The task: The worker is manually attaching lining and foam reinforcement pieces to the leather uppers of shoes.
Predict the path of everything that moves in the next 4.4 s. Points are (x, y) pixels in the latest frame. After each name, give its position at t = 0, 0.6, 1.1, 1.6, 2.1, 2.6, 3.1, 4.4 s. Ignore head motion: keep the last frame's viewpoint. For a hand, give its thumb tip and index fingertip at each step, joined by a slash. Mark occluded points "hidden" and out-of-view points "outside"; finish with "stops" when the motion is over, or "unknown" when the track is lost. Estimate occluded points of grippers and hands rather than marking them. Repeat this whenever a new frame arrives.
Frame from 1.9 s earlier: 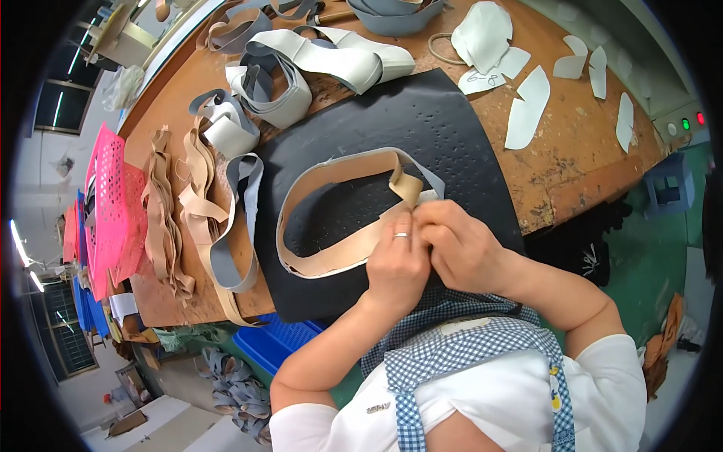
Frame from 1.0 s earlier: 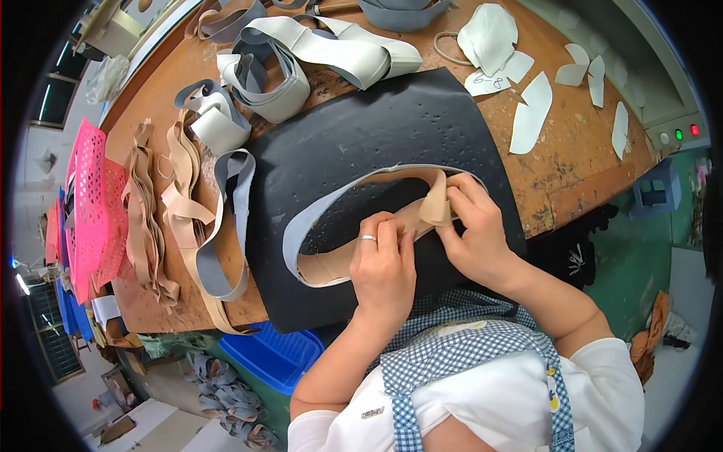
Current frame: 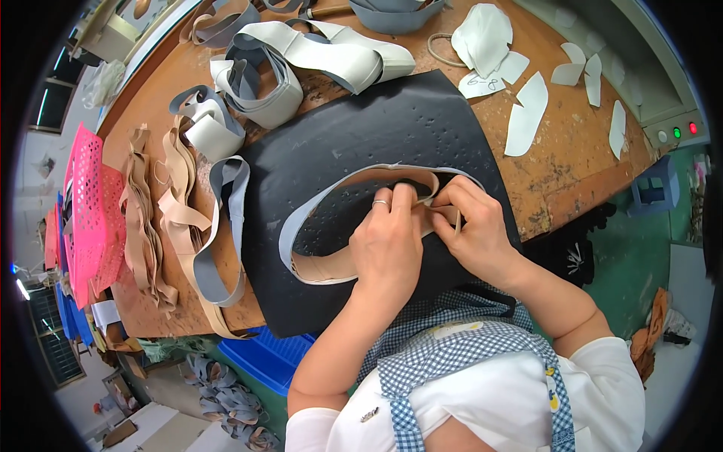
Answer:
grey shoe upper loop with tan lining: (356, 221) (363, 222) (377, 211) (382, 205) (379, 202) (381, 200) (370, 205) (367, 205)
left hand: (416, 210)/(404, 195) (413, 246)/(414, 223) (439, 247)/(416, 212) (402, 218)/(401, 210) (445, 236)/(471, 214) (389, 237)/(386, 206) (408, 223)/(417, 201) (405, 232)/(407, 197)
right hand: (437, 212)/(443, 206) (440, 218)/(440, 212) (459, 212)/(462, 205) (457, 213)/(461, 205) (458, 225)/(459, 214) (449, 222)/(454, 213) (433, 220)/(436, 209) (441, 215)/(448, 210)

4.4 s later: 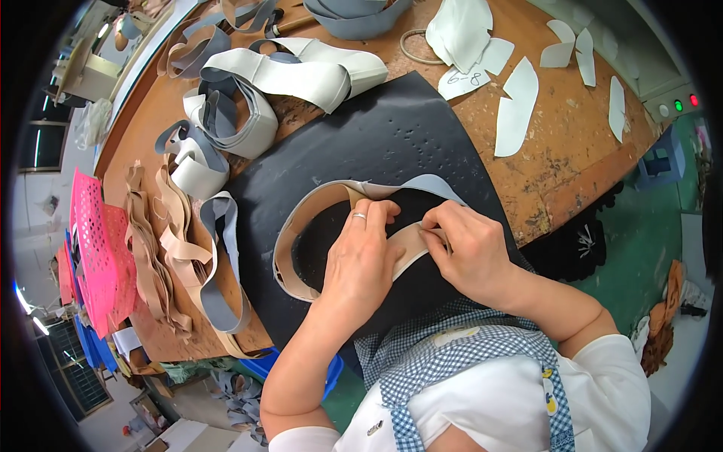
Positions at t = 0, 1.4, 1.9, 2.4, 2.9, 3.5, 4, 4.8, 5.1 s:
grey shoe upper loop with tan lining: (352, 228) (367, 232) (368, 233) (372, 230) (344, 240) (372, 216) (377, 228) (419, 195) (418, 192)
left hand: (395, 250)/(392, 215) (416, 269)/(436, 223) (421, 269)/(437, 224) (428, 259)/(451, 212) (432, 265)/(435, 231) (398, 295)/(397, 250) (334, 300)/(327, 270) (385, 237)/(369, 235) (409, 235)/(400, 238)
right hand: (429, 230)/(435, 226) (464, 217)/(471, 217) (465, 210)/(475, 213) (467, 199)/(502, 192) (400, 207)/(358, 206) (444, 206)/(432, 180) (438, 239)/(426, 221) (428, 240)/(426, 221) (425, 243)/(421, 220)

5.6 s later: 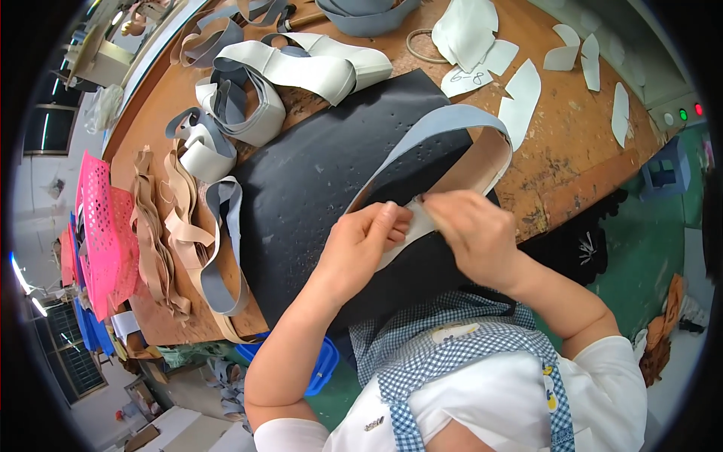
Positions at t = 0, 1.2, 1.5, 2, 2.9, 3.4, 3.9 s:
grey shoe upper loop with tan lining: (432, 179) (421, 197) (416, 199) (415, 201) (403, 224) stops
left hand: (391, 202)/(407, 219) (400, 252)/(390, 253) (390, 247)/(387, 253) (391, 247)/(386, 253) (381, 281)/(380, 279) (373, 290)/(375, 291) (377, 291)/(373, 293)
right hand: (443, 224)/(432, 201) (430, 257)/(422, 219) (428, 261)/(418, 224) (421, 288)/(409, 251) (416, 301)/(395, 264) (411, 314)/(388, 273) (415, 317)/(387, 277)

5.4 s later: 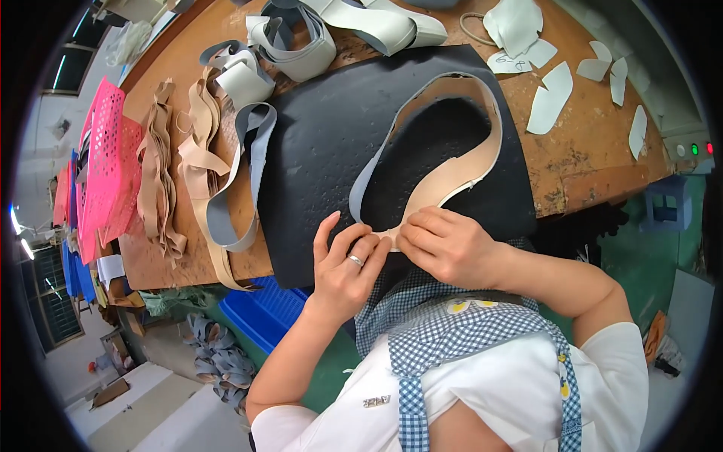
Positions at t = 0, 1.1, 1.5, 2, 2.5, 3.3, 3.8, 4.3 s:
grey shoe upper loop with tan lining: (435, 164) (427, 175) stops
left hand: (377, 253)/(386, 240) (369, 263)/(378, 245) (376, 260)/(384, 244) (378, 259)/(384, 244) (382, 262)/(388, 250) (376, 264)/(383, 250) (374, 262)/(379, 251) (370, 268)/(391, 245)
right hand: (421, 251)/(410, 237) (416, 250)/(397, 232) (424, 245)/(408, 232) (421, 231)/(417, 218) (421, 242)/(411, 227) (412, 251)/(401, 234) (413, 255)/(399, 234) (430, 261)/(414, 246)

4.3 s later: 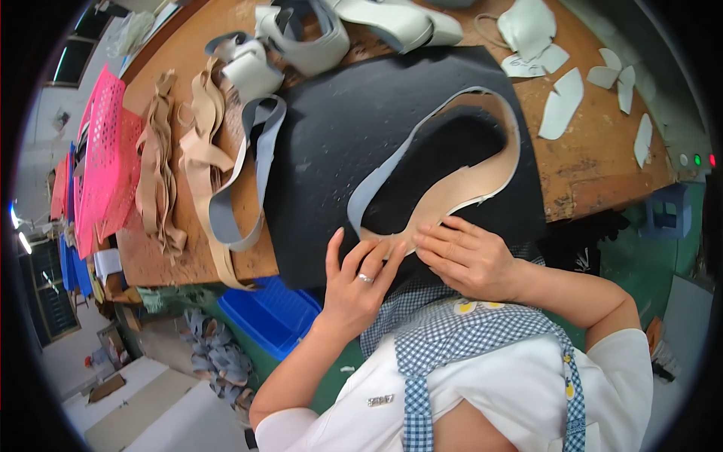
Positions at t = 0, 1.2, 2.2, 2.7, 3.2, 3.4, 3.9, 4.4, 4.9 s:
grey shoe upper loop with tan lining: (438, 172) (413, 191) (385, 153) (411, 158) outside outside outside stops
grey and white unlined shoe upper loop: (247, 174) (247, 174) (247, 174) (247, 174) (247, 174) (247, 174) (247, 174) (245, 164) (361, 165)
left hand: (377, 270)/(400, 246) (370, 132)/(372, 122) (382, 185)/(381, 139) (421, 226)/(425, 218) (347, 209)/(339, 186) (381, 216)/(380, 200) (376, 177)/(378, 169) (290, 168)/(260, 151) (353, 154)/(346, 124)
right hand: (439, 264)/(424, 248) (459, 121)/(465, 128) (424, 85)/(429, 78) (455, 118)/(456, 85) outside outside (435, 11)/outside (479, 70)/(476, 47) (385, 231)/(371, 185)

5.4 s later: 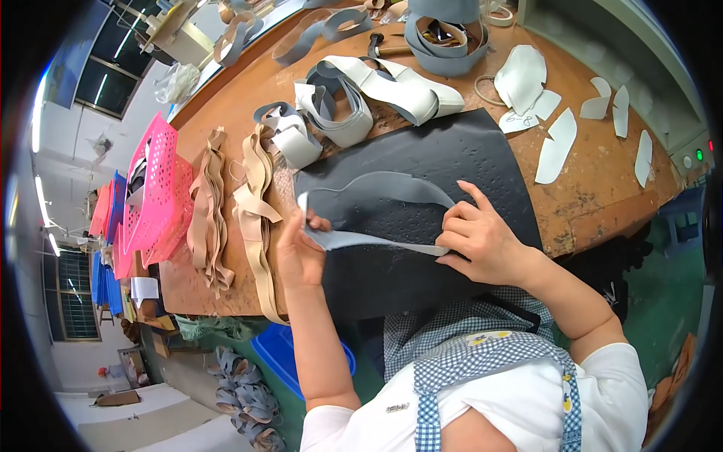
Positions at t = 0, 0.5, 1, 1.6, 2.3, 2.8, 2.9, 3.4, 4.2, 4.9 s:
white notched reinforcement piece: (598, 99) (598, 99) (598, 99) (582, 50) (570, 27) (578, 27) stops
white notched reinforcement piece: hidden hidden (626, 72) (626, 72) (626, 72) (626, 72) (626, 72) (599, 48) (520, 217) (509, 223)
left hand: (296, 214)/(302, 205) (309, 208)/(311, 199) (290, 219)/(277, 208) (456, 275)/(460, 268) (450, 284)/(450, 272) (450, 284)/(450, 274) (451, 284)/(452, 273) (456, 284)/(459, 278) (525, 230)/(515, 179) (477, 300)/(471, 286)
right hand: (446, 259)/(446, 247) (484, 218)/(480, 197) (616, 140)/(625, 129) (592, 63)/(588, 64) (569, 32)/(574, 36) (584, 60)/(588, 59) (588, 63)/(590, 60) (592, 57)/(591, 53) (553, 201)/(526, 166) (511, 228)/(481, 219)

